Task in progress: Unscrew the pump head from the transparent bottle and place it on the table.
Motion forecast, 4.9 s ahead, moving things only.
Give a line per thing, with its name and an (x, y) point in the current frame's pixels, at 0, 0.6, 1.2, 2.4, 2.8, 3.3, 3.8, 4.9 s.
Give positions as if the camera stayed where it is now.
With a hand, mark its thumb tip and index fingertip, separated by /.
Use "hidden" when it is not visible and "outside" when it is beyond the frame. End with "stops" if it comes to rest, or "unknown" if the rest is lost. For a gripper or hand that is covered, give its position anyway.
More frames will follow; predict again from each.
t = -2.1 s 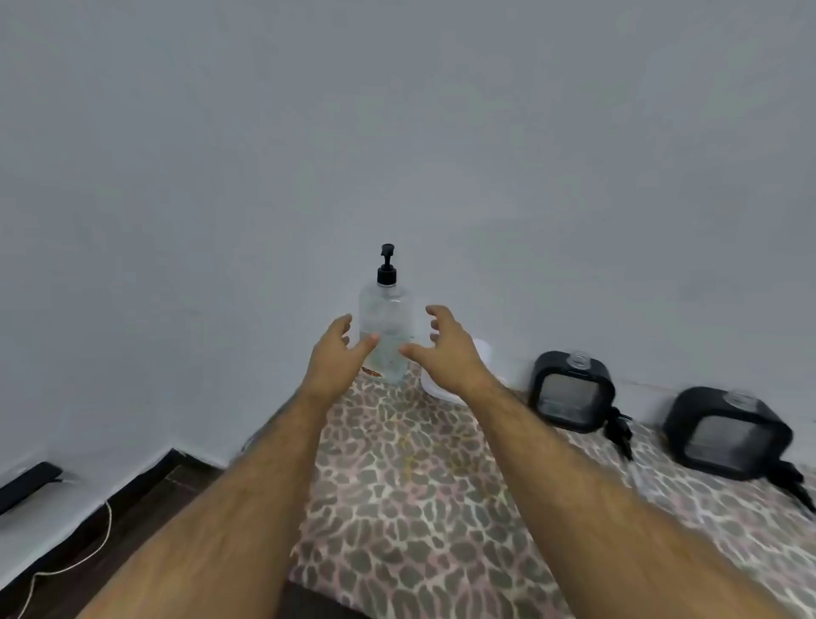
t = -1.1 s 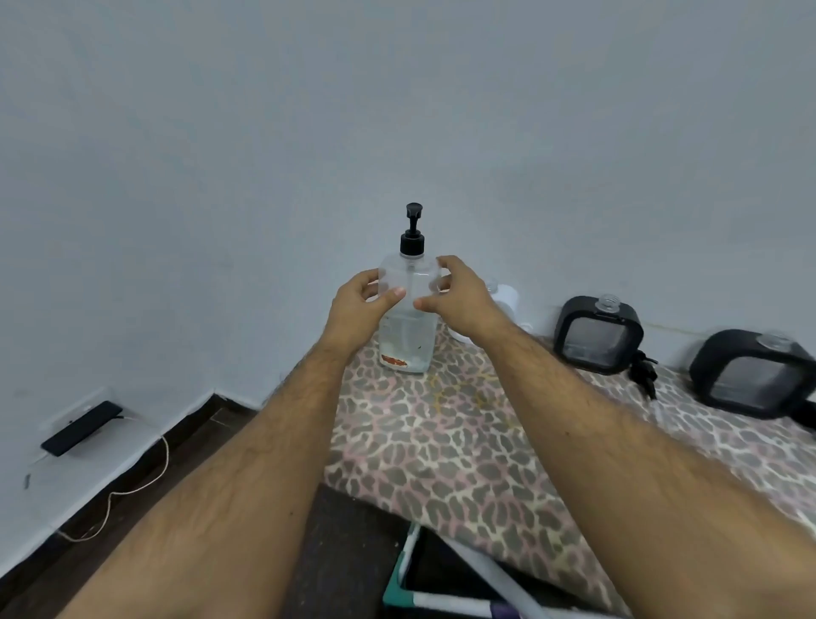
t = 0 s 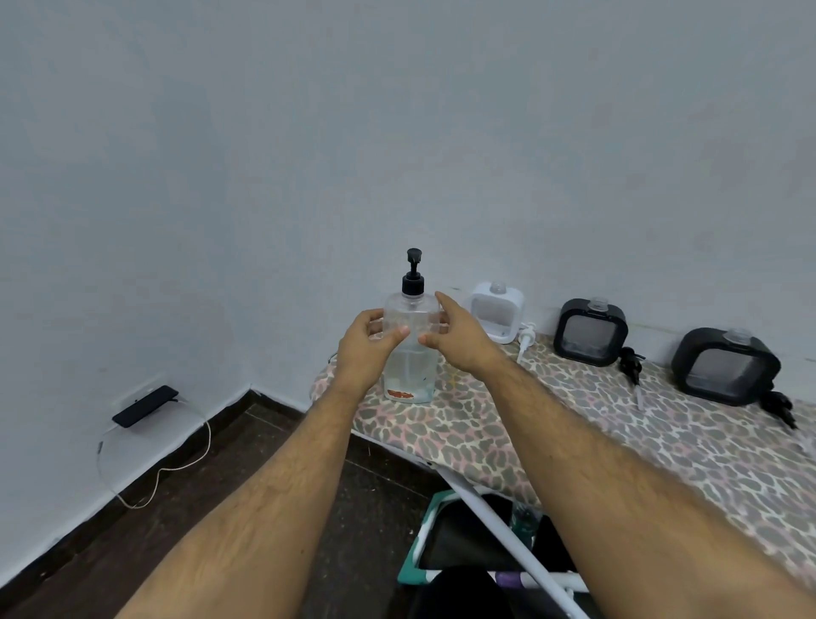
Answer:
large transparent bottle: (412, 348) (413, 352) (419, 356) (421, 356) (421, 359) (421, 360) (427, 364) (428, 361)
black pump head with long tube: (413, 278) (414, 281) (423, 282) (423, 283) (426, 282) (427, 282) (432, 283) (435, 213)
left hand: (407, 324)/(387, 312) (406, 293)/(380, 272) (424, 294)/(425, 280) (412, 297)/(402, 269) (441, 298)/(430, 281) (427, 294)/(426, 276) (448, 302)/(433, 280) (443, 232)/(428, 208)
right hand: (418, 336)/(438, 291) (409, 335)/(443, 285) (412, 337)/(434, 303) (411, 341)/(437, 303) (414, 343)/(441, 302) (414, 343)/(440, 305) (423, 350)/(443, 308) (420, 354)/(442, 311)

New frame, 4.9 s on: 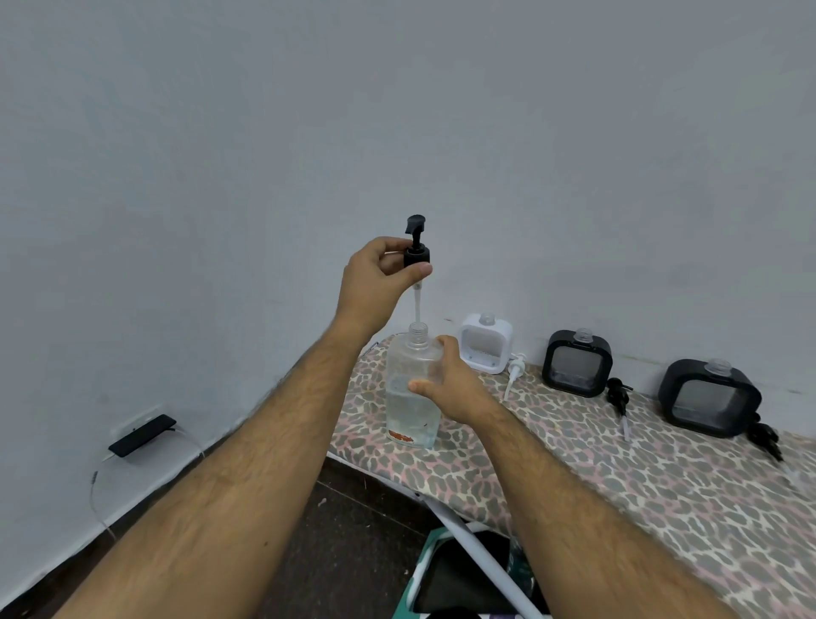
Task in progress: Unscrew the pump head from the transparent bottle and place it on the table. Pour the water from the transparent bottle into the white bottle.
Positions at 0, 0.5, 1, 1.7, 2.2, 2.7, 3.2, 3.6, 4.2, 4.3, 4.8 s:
black pump head with long tube: (417, 250) (368, 209) (298, 200) (368, 320) (381, 358) (385, 370) (378, 399) stops
left hand: (425, 267)/(411, 246) (382, 222)/(365, 206) (311, 204)/(299, 199) (377, 327)/(364, 330) (387, 364)/(375, 373) (383, 361)/(371, 363) (358, 353)/(372, 369) (478, 406)/(482, 411) (482, 327)/(468, 327) (478, 321)/(457, 324) (475, 323)/(453, 326)
right hand: (408, 382)/(430, 341) (409, 384)/(430, 343) (411, 383)/(430, 341) (409, 380)/(432, 335) (411, 380)/(432, 334) (412, 379)/(434, 334) (409, 386)/(448, 327) (482, 386)/(496, 364) (509, 357)/(521, 331) (507, 350)/(518, 325) (504, 349)/(510, 325)

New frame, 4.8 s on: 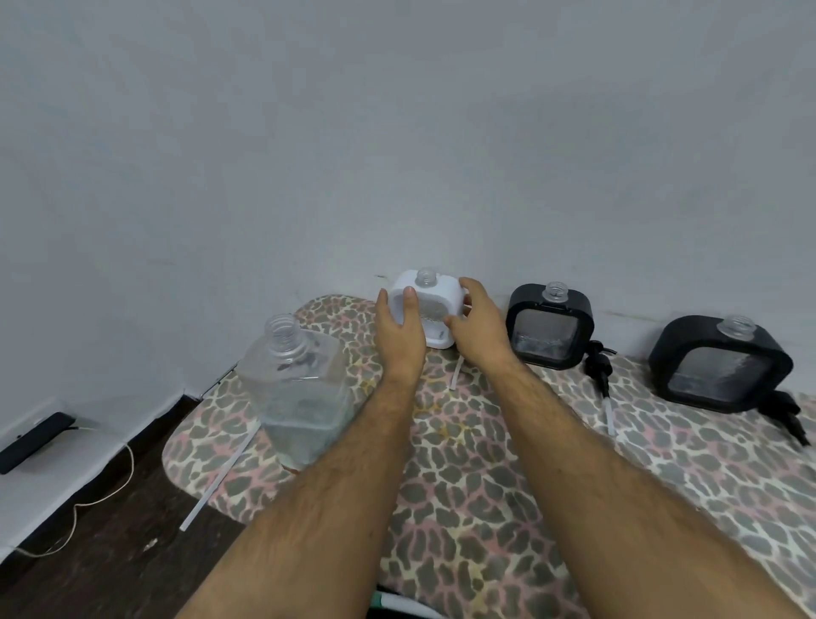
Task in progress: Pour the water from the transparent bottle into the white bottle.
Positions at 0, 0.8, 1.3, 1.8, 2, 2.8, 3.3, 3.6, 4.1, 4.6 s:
large transparent bottle: (298, 396) (298, 396) (298, 396) (298, 396) (298, 396) (306, 401) (312, 412) (315, 412) (340, 407) (389, 429)
white square bottle: (427, 308) (487, 391) (501, 453) (497, 455) (493, 452) (493, 457) (492, 456) (493, 453) (505, 454) (516, 460)
left hand: (407, 287)/(382, 289) (474, 385)/(462, 367) (480, 495)/(463, 421) (460, 486)/(428, 415) (424, 476)/(409, 428) (315, 427)/(276, 374) (329, 436)/(279, 402) (346, 446)/(279, 398) (369, 448)/(310, 383) (400, 481)/(373, 386)
right hand: (450, 318)/(458, 282) (522, 418)/(538, 357) (534, 499)/(555, 431) (495, 490)/(534, 417) (493, 483)/(523, 427) (481, 497)/(524, 427) (475, 500)/(527, 421) (482, 494)/(521, 433) (495, 493)/(535, 431) (503, 503)/(552, 438)

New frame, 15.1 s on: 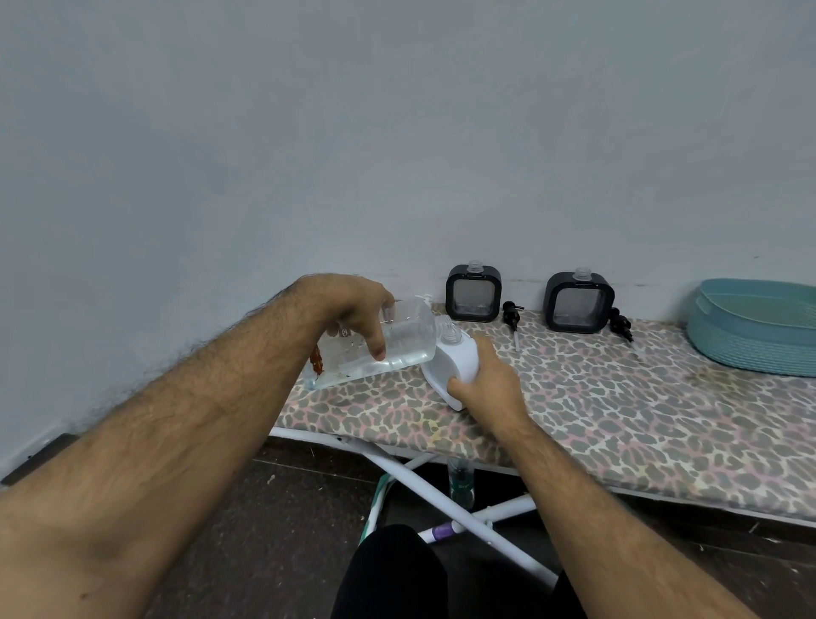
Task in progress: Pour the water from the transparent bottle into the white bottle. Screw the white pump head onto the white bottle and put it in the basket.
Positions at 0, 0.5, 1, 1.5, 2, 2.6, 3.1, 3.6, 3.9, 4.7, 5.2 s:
large transparent bottle: (375, 345) (374, 344) (374, 345) (372, 366) (355, 332) (331, 335) stops
left hand: (380, 361)/(387, 322) (380, 360)/(388, 322) (381, 361)/(388, 324) (384, 378)/(387, 336) (367, 344)/(352, 304) (339, 343)/(315, 310) (335, 361)/(311, 355) (429, 385)/(401, 345) (437, 378)/(416, 346) (430, 388)/(413, 361) (431, 387)/(413, 358)
right hand: (448, 380)/(469, 340) (448, 381)/(469, 340) (448, 380)/(469, 339) (450, 380)/(470, 340) (451, 381)/(469, 340) (452, 380)/(469, 338) (461, 380)/(467, 337) (461, 382)/(452, 340) (471, 370)/(445, 332) (419, 304)/(411, 292) (416, 314)/(413, 317)

